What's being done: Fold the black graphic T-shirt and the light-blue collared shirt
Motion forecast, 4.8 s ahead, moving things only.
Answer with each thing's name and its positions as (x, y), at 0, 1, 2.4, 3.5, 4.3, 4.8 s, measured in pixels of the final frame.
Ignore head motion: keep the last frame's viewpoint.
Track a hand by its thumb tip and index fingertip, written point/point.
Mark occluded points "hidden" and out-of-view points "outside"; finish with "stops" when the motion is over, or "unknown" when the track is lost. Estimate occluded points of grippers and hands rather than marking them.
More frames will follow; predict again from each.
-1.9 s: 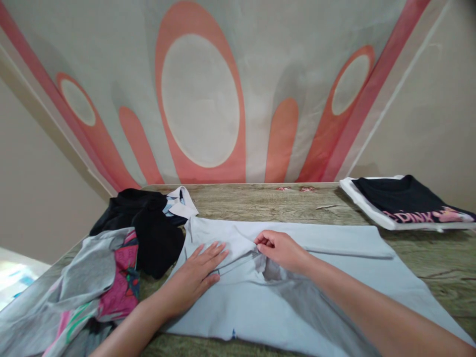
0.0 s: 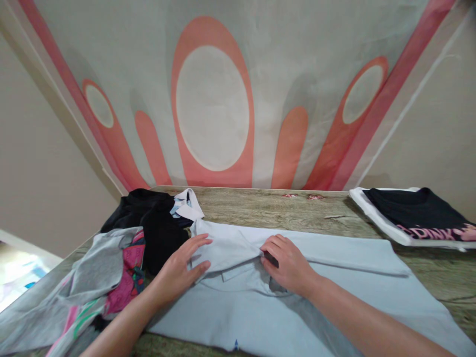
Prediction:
left hand: (207, 262)/(212, 245) (214, 225)/(211, 222) (238, 200)/(235, 201) (215, 223)/(215, 210) (207, 217)/(207, 212) (209, 223)/(209, 215)
right hand: (264, 258)/(262, 256) (263, 252)/(265, 261) (268, 237)/(267, 242) (258, 226)/(259, 226) (265, 214)/(266, 210) (263, 217)/(261, 216)

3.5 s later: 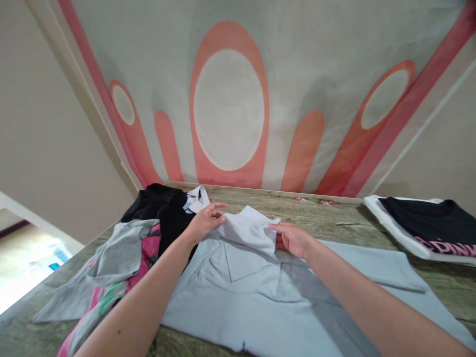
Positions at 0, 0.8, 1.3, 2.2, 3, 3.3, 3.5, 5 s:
light-blue collared shirt: (294, 293) (296, 291) (294, 292) (299, 298) (297, 290) (297, 288) (300, 302) (297, 297)
left hand: (228, 221)/(227, 208) (219, 215)/(219, 209) (221, 220)/(220, 212) (206, 250)/(210, 255) (220, 267)/(230, 268) (214, 278)/(224, 275) (211, 282)/(222, 276) (222, 260)/(222, 258)
right hand: (269, 226)/(269, 227) (277, 215)/(278, 211) (273, 219)/(271, 217) (294, 290)/(264, 283) (272, 356)/(253, 336) (265, 333)/(261, 335) (261, 291)/(259, 292) (267, 259)/(264, 253)

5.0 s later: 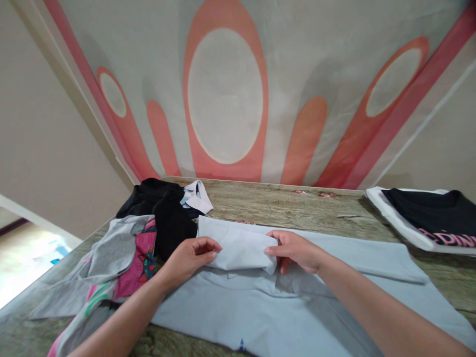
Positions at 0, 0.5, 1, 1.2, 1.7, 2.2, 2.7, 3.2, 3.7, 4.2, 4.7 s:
light-blue collared shirt: (296, 292) (296, 294) (296, 293) (295, 295) (293, 298) (293, 295) (291, 300) (293, 299) (294, 302) (294, 301) (292, 297)
left hand: (219, 256)/(220, 252) (220, 265)/(223, 260) (218, 252)/(225, 246) (221, 259)/(229, 238) (214, 249)/(219, 242) (218, 276)/(225, 269) (216, 262)/(225, 264) (205, 255)/(215, 258) (206, 253)/(214, 257) (206, 262)/(210, 266) (210, 272)/(205, 272)
right hand: (265, 254)/(263, 247) (263, 265)/(263, 262) (266, 268)/(279, 275) (269, 276)/(284, 285) (274, 281)/(289, 295) (269, 283)/(275, 275) (267, 260)/(262, 262) (269, 267)/(261, 267) (273, 278)/(279, 283) (267, 282)/(274, 281) (259, 276)/(254, 260)

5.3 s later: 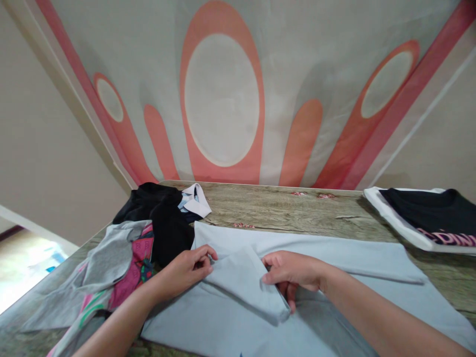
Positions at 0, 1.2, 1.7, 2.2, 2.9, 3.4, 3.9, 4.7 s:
light-blue collared shirt: (294, 305) (290, 307) (292, 305) (292, 307) (294, 297) (303, 298) (297, 288) (294, 294)
left hand: (213, 269)/(215, 266) (214, 268)/(215, 268) (222, 269)/(221, 271) (216, 260)/(220, 264) (224, 265)/(220, 238) (215, 232)/(221, 224) (228, 220)/(223, 224) (220, 211)/(221, 215)
right hand: (267, 288)/(259, 284) (276, 319)/(298, 312) (267, 287)/(271, 292) (266, 284)/(261, 289) (270, 241)/(263, 228) (301, 239)/(294, 228) (355, 236)/(357, 243) (377, 231)/(381, 238)

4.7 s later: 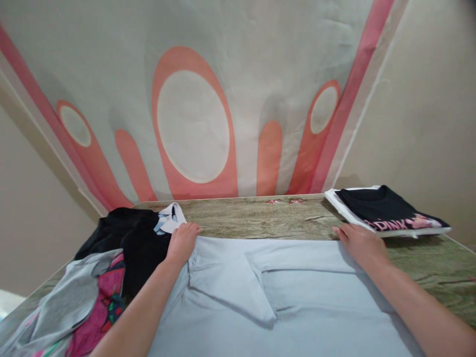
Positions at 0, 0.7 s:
light-blue collared shirt: (274, 302) (289, 307)
left hand: (199, 230)/(200, 234) (243, 256)/(247, 238)
right hand: (336, 230)/(342, 235) (318, 278)/(307, 251)

